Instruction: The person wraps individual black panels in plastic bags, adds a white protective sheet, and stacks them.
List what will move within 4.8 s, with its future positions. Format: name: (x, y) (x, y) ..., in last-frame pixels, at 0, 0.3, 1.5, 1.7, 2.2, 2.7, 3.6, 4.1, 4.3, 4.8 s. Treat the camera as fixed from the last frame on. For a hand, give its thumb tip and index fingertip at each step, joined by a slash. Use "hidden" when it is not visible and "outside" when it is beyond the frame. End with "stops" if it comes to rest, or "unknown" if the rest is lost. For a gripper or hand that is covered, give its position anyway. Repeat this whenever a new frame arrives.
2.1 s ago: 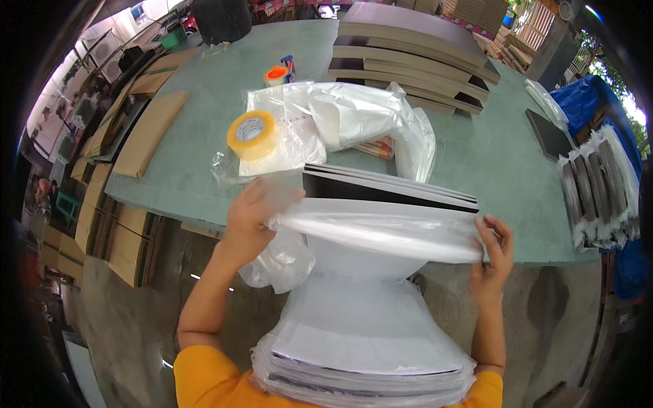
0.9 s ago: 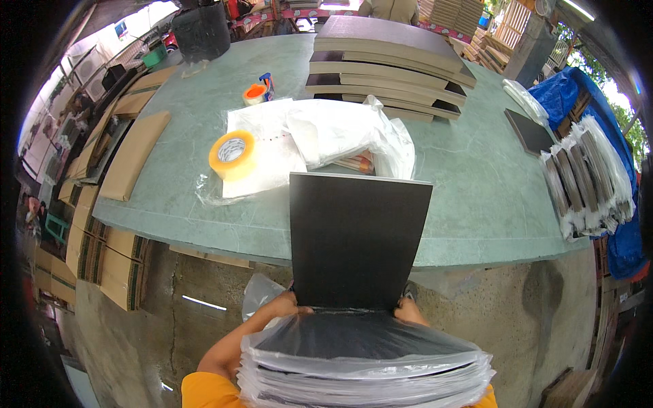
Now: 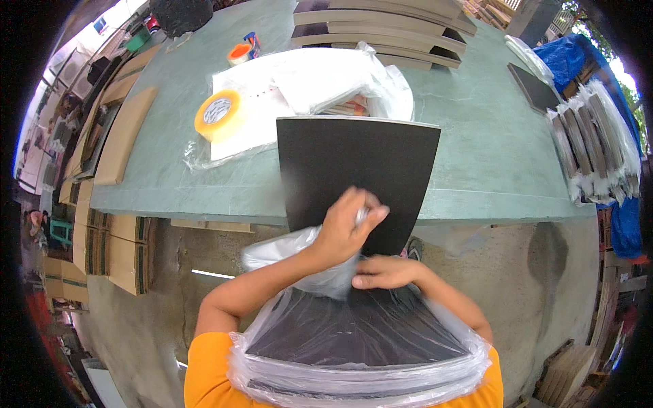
black panel with white back: (357, 328) (358, 313) stops
black panel with white back: (355, 178) (355, 178) (355, 178) (355, 178) (355, 178) (355, 178) (355, 178) (355, 178) (355, 178) (339, 193)
clear plastic bag: (357, 335) (357, 319) stops
clear plastic bag: (321, 267) (394, 182) (348, 218) (375, 200) (324, 199) (342, 176) (390, 218) (367, 243) (379, 215) (322, 161)
clear plastic bag: (276, 255) (266, 222) (275, 230) (273, 231) (267, 233) (293, 246) (209, 227) (254, 190) (248, 203) (236, 226)
left hand: (383, 215)/(375, 210) (369, 189)/(368, 141) (251, 178)/(251, 168) (382, 236)/(369, 226) (230, 166)/(225, 168) (276, 152)/(291, 151) (328, 234)/(336, 227) (312, 252)/(325, 253) (307, 248)/(306, 240) (234, 136)/(234, 109)
right hand: (354, 291)/(353, 281) (375, 224)/(370, 196) (419, 214)/(410, 215) (404, 198)/(399, 212) (412, 203)/(404, 210) (418, 163)/(405, 170) (505, 160)/(503, 157) (420, 269)/(416, 253) (445, 241)/(433, 221) (437, 164)/(421, 130)

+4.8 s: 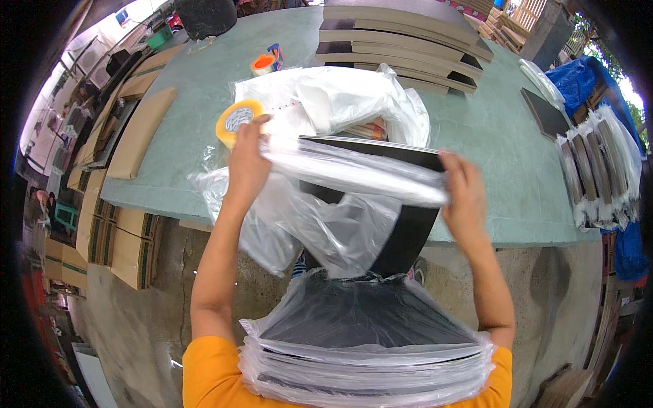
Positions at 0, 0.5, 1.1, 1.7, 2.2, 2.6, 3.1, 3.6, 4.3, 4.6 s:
black panel with white back: (367, 209) (368, 260) (378, 323) (380, 294) (380, 294) (380, 326) (376, 324) (379, 334) (384, 327) (384, 327)
black panel with white back: hidden (378, 204) (378, 204) (394, 201) (391, 188) stops
clear plastic bag: (352, 178) (369, 267) (376, 325) (380, 302) (380, 302) (380, 329) (376, 329) (378, 336) (383, 323) (383, 323)
clear plastic bag: (260, 230) (234, 273) (277, 291) (270, 261) (268, 273) (284, 264) (266, 286) (286, 256) (323, 242) (329, 242)
left hand: (267, 144)/(271, 118) (264, 241)/(279, 229) (323, 281)/(310, 277) (326, 261)/(320, 253) (293, 235)/(288, 229) (353, 292)/(348, 284) (320, 274)/(310, 271) (367, 315)/(370, 309) (352, 150)/(357, 159) (375, 164)/(369, 149)
right hand: (453, 191)/(442, 158) (488, 280)/(475, 261) (410, 281)/(409, 277) (410, 259)/(410, 249) (449, 239)/(434, 251) (398, 309)/(389, 297) (406, 298)/(406, 302) (384, 305)/(377, 290) (416, 258)/(404, 229) (403, 248)/(401, 228)

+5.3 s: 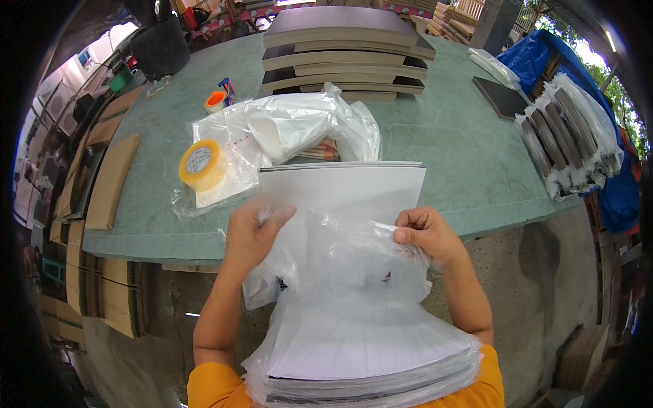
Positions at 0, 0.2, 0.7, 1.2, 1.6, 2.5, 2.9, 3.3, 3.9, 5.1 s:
black panel with white back: (342, 209) (342, 209) (342, 209) (342, 209) (342, 209) (342, 209) (342, 209) (342, 209) (330, 256) (352, 329)
clear plastic bag: (347, 250) (348, 250) (348, 254) (351, 249) (364, 251) (370, 255) (375, 258) (319, 217) (334, 244) (353, 336)
clear plastic bag: (263, 284) (268, 285) (279, 287) (268, 285) (245, 279) (252, 260) (254, 253) (254, 264) (239, 277) hidden
left hand: (300, 226)/(292, 215) (371, 263)/(363, 257) (309, 235)/(295, 240) (265, 210)/(263, 211) (354, 248)/(348, 248) (358, 258)/(363, 266) (318, 298)/(314, 292) (244, 210)/(237, 195) (251, 246)/(256, 214) (364, 228)/(370, 225)
right hand: (394, 237)/(405, 240) (369, 243)/(378, 240) (388, 241)/(391, 245) (415, 201)/(405, 214) (378, 216)/(373, 233) (376, 313)/(363, 296) (408, 266)/(400, 240) (423, 228)/(414, 203) (455, 239)/(446, 230) (333, 286)/(327, 269)

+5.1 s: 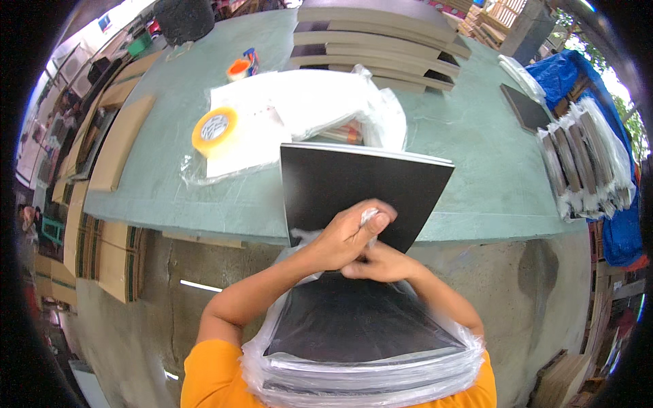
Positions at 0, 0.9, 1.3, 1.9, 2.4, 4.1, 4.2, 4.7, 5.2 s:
clear plastic bag: (362, 226) (343, 255) (356, 220) (369, 220) (373, 223) (335, 271) (350, 251) (383, 217) (405, 255)
clear plastic bag: hidden (277, 259) hidden hidden hidden (267, 239) (259, 230) (228, 194) (235, 211)
left hand: (386, 219)/(390, 216) (328, 228)/(329, 210) (383, 243)/(367, 238) (377, 233)/(363, 230) (292, 225)/(294, 231) (359, 231)/(353, 234) (329, 227)/(325, 230) (381, 258)/(387, 241) (344, 229)/(349, 231)
right hand: (344, 275)/(337, 256) (408, 258)/(404, 199) (373, 205)/(369, 203) (391, 213)/(390, 219) (482, 195)/(467, 190) (384, 214)/(379, 228) (408, 210)/(400, 225) (391, 245)/(386, 221) (406, 318)/(395, 317)

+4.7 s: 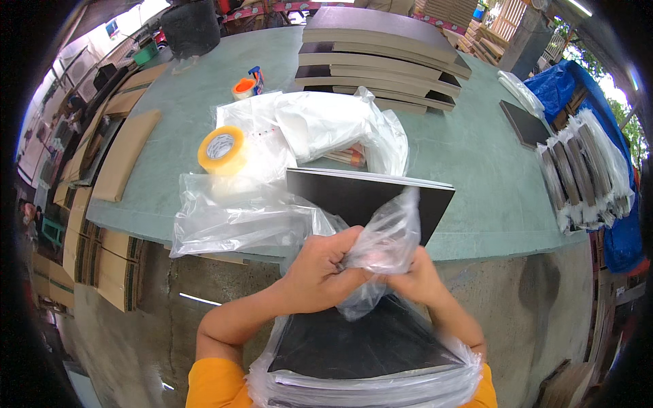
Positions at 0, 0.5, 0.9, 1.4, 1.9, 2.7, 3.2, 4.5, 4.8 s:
black panel with white back: (362, 204) (362, 204) (362, 204) (362, 204) (359, 248) (355, 320) (365, 339) (358, 346) (358, 346)
clear plastic bag: (383, 240) (404, 276) (366, 299) (353, 236) (364, 233) (355, 324) (364, 338) (358, 342) (358, 342)
clear plastic bag: (235, 216) (242, 234) (269, 231) (273, 270) (259, 271) (250, 275) (255, 281) (347, 262) (365, 246)
left hand: (380, 279)/(386, 262) (346, 253)/(351, 254) (330, 305)/(324, 297) (271, 248)/(266, 242) (256, 220)/(289, 192) (286, 291)/(282, 282) (323, 300)/(323, 295) (306, 245)/(299, 249) (370, 293)/(367, 282)
right hand: (390, 266)/(386, 243) (405, 334)/(394, 333) (434, 327)/(429, 324) (453, 227)/(453, 210) (470, 247)/(466, 221) (399, 282)/(403, 278) (370, 308)/(364, 298) (404, 242)/(394, 251) (433, 244)/(423, 227)

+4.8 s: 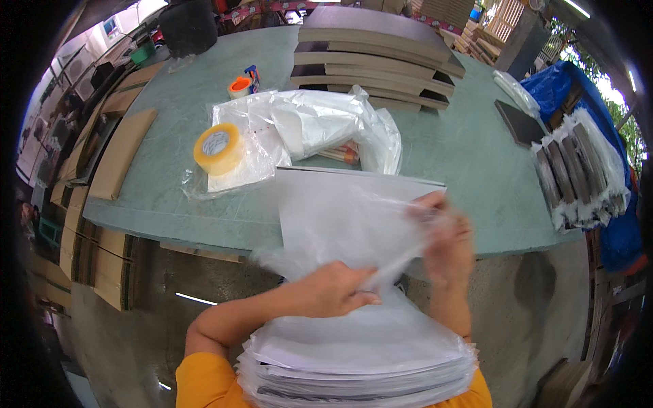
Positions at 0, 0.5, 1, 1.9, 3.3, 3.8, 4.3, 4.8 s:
black panel with white back: (352, 219) (352, 219) (352, 219) (357, 271) (344, 322) (346, 317) (347, 309) (351, 334)
clear plastic bag: (367, 240) (371, 261) (352, 276) (357, 265) (343, 328) (346, 323) (349, 317) (351, 340)
clear plastic bag: hidden hidden (324, 116) (324, 116) (374, 112) (375, 115) (338, 39) (329, 253)
left hand: (370, 287)/(368, 277) (372, 242)/(371, 260) (297, 287)/(290, 274) (266, 250)/(280, 236) (386, 125)/(382, 118) (388, 95)/(378, 90) (303, 57)/(302, 43) (290, 215)/(299, 218)
right hand: (435, 238)/(426, 222) (397, 322)/(376, 319) (414, 297)/(418, 280) (455, 272)/(447, 264) (361, 297)/(355, 292) (362, 296)/(356, 291) (372, 293)/(369, 291) (394, 250)/(377, 247)

